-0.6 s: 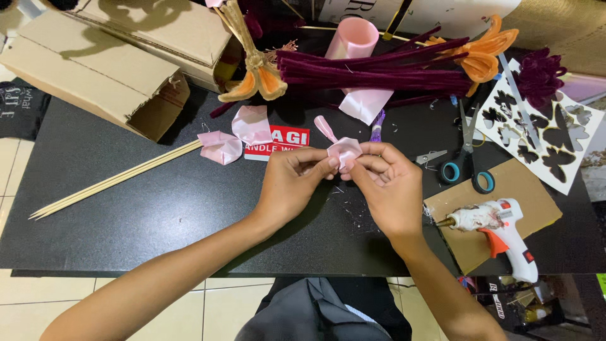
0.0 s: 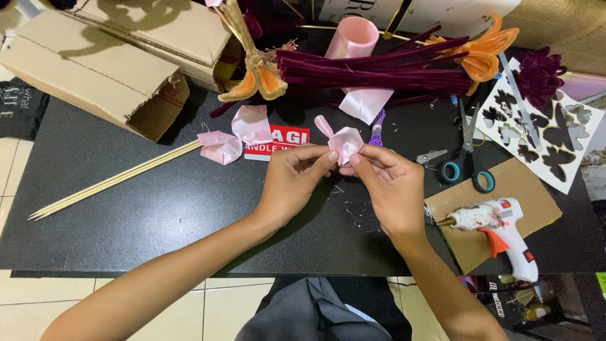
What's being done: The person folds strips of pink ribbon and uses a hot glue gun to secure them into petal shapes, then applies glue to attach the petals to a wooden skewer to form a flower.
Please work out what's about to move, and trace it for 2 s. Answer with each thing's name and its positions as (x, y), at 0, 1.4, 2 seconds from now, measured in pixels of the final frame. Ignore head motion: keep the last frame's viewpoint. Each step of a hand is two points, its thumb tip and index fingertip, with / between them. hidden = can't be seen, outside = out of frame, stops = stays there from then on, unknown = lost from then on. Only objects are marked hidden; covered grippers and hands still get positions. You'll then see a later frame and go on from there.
right hand: (353, 156)/(350, 147) (353, 155)/(355, 139) (355, 157)/(360, 139)

